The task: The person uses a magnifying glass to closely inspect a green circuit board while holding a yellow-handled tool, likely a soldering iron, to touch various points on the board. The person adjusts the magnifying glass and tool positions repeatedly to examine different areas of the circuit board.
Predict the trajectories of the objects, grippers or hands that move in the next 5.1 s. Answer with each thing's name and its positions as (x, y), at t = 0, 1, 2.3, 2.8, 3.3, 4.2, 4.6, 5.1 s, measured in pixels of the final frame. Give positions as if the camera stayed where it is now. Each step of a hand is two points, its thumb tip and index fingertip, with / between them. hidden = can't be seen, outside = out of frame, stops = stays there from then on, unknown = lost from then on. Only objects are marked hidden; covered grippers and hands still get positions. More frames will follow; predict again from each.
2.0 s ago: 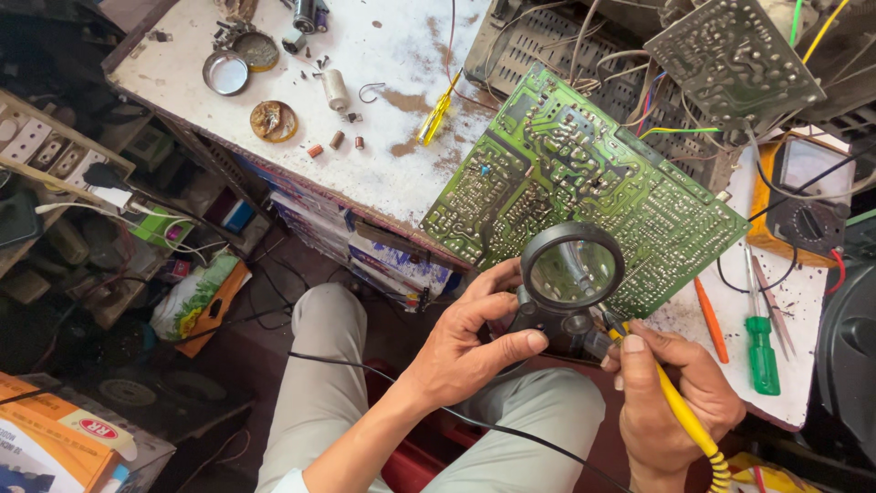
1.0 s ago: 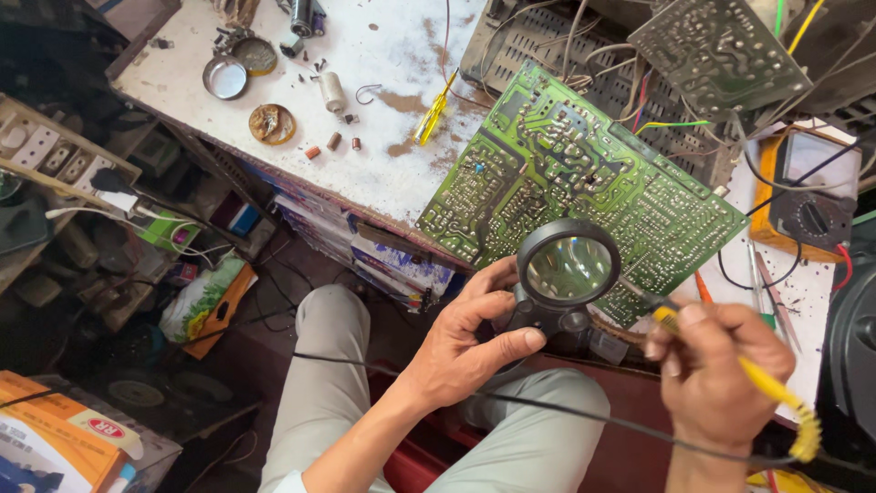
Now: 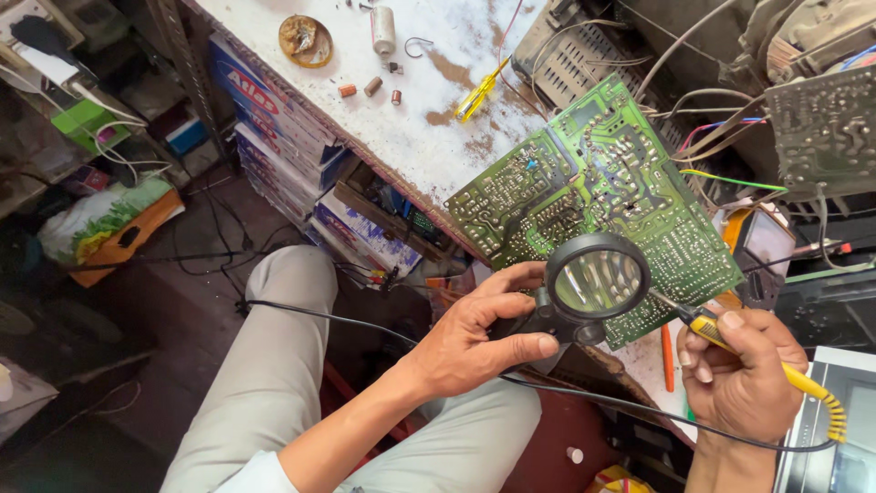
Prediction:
black magnifying glass: (586, 294) (585, 293) (590, 295) (588, 308) (601, 313) stops
yellow-handled soldering iron: (734, 344) (736, 330) (721, 402) (650, 446) (701, 465) (619, 398) (620, 392) (645, 398)
left hand: (547, 353)/(541, 330) (546, 350)/(541, 326) (547, 350)/(542, 328) (557, 361)/(558, 339) (564, 369)/(556, 348) (570, 369)/(579, 328) stops
right hand: (732, 327)/(714, 329) (733, 307)/(715, 314) (746, 394)/(722, 408) (670, 458)/(653, 449) (734, 474)/(699, 448) (621, 392)/(627, 382) (619, 384)/(626, 374) (653, 380)/(640, 379)

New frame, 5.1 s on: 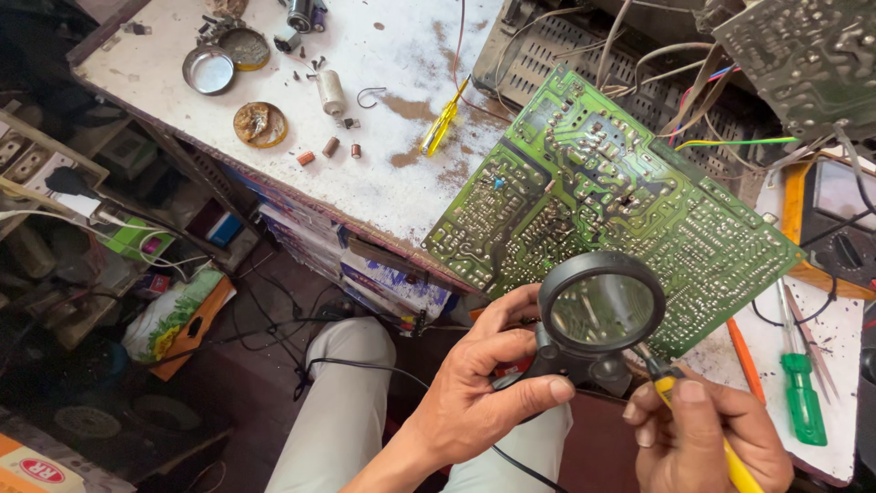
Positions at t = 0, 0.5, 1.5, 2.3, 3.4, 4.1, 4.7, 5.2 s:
black magnifying glass: (590, 325) (588, 324) (586, 318) (588, 319) (583, 318) (581, 335) (574, 335) (581, 340)
yellow-handled soldering iron: (687, 411) (689, 404) (781, 255) (774, 244) (757, 419) (685, 492) (601, 473) (599, 451)
left hand: (563, 396)/(572, 349) (562, 396)/(573, 347) (555, 392)/(564, 350) (557, 389)/(563, 355) (552, 386)/(562, 346) (568, 392)/(581, 360) (534, 378)/(548, 347) (534, 385)/(551, 352)
right hand: (692, 388)/(678, 388) (696, 377)/(682, 384) (758, 244)/(735, 236) (753, 238)/(733, 231) (745, 390)/(745, 372) outside (605, 470)/(619, 459) (595, 438)/(606, 428)

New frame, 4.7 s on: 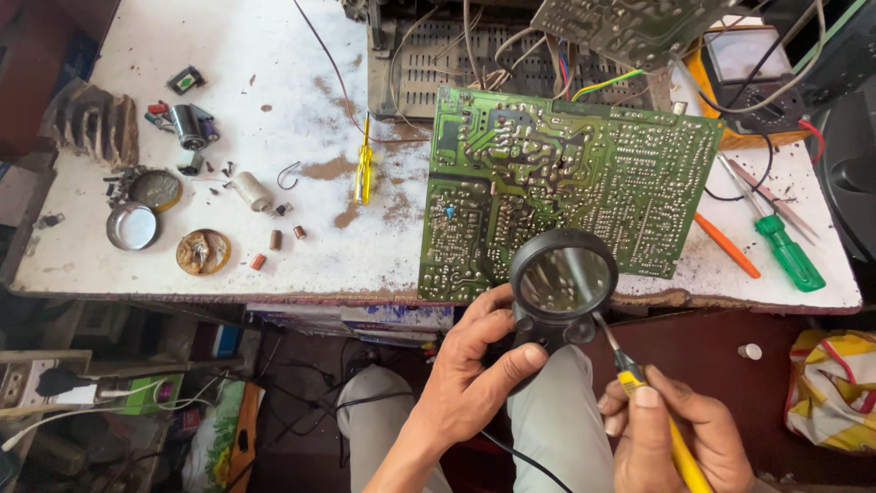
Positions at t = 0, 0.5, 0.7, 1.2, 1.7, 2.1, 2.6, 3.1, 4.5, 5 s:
yellow-handled soldering iron: (645, 403) (631, 387) (630, 383) (625, 377) (619, 370) (619, 374) (621, 375) (621, 372) (624, 372) (734, 400)
right hand: (646, 398)/(653, 382) (623, 377)/(627, 363) (623, 371)/(627, 356) (616, 362)/(620, 346) (608, 368)/(615, 350) (610, 366)/(618, 347) (612, 362)/(618, 348) (611, 361)/(619, 348) (619, 361)/(620, 349) (762, 391)/(753, 407)

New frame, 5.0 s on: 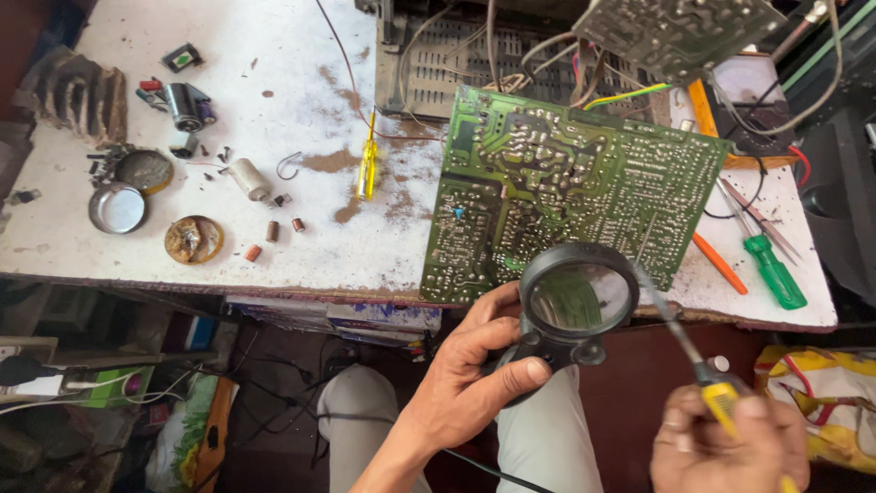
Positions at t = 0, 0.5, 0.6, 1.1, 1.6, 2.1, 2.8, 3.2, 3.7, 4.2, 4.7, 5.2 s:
black magnifying glass: (572, 315) (547, 309) (547, 308) (550, 311) (553, 308) (580, 312) (570, 304) stops
yellow-handled soldering iron: (728, 411) (804, 415) (792, 409) (772, 387) (771, 376) (764, 391) (739, 301) (737, 291) (726, 293) (699, 324) (682, 346) (692, 349)
right hand: (756, 402)/(747, 418) (807, 393)/(801, 397) (793, 386)/(787, 383) (760, 358)/(757, 355) (762, 351)/(757, 348) (788, 383)/(781, 379) (727, 280)/(713, 285) (725, 266)/(712, 279) (715, 273)/(709, 274) (682, 311)/(687, 293) (659, 327)/(666, 310) (671, 339)/(674, 320)

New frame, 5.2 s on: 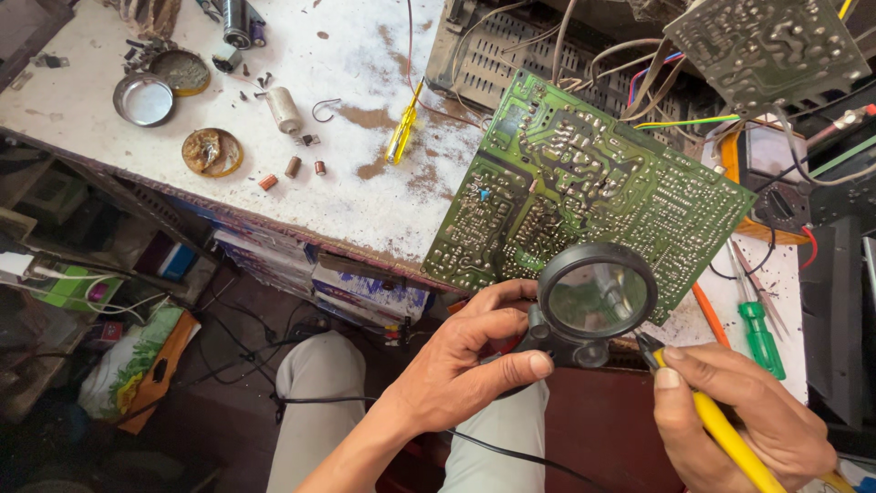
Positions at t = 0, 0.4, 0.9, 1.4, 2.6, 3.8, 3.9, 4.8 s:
yellow-handled soldering iron: (686, 385) (674, 379) (671, 381) (668, 379) (657, 388) (657, 409) (688, 412) (664, 390)
right hand: (667, 371)/(676, 354) (654, 361)/(665, 344) (651, 361)/(663, 348) (649, 358)/(658, 343) (639, 363)/(648, 345) (633, 396)/(648, 366) (702, 380)/(689, 355) (673, 373)/(658, 373)

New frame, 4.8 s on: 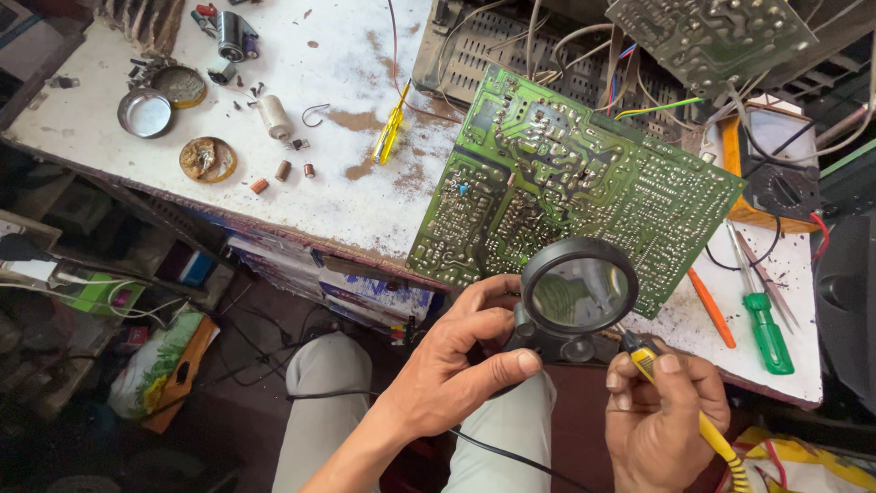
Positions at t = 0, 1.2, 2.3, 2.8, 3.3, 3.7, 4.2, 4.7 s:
black magnifying glass: (569, 307) (569, 306) (541, 307) (546, 310) (568, 308) stops
yellow-handled soldering iron: (662, 382) (645, 384) (770, 430) (763, 424) (727, 427) (636, 392) (630, 384) (627, 386)
left hand: (535, 367)/(529, 346) (531, 366)/(529, 345) (524, 365)/(533, 332) (526, 368)/(537, 334) (531, 371)/(530, 341) (528, 369)/(517, 349) stops
right hand: (671, 364)/(656, 365) (648, 368)/(641, 373) (760, 398)/(756, 397) (757, 393)/(752, 394) (752, 419)/(739, 436) (649, 387)/(646, 378) (633, 375)/(630, 367) (633, 376)/(630, 367)

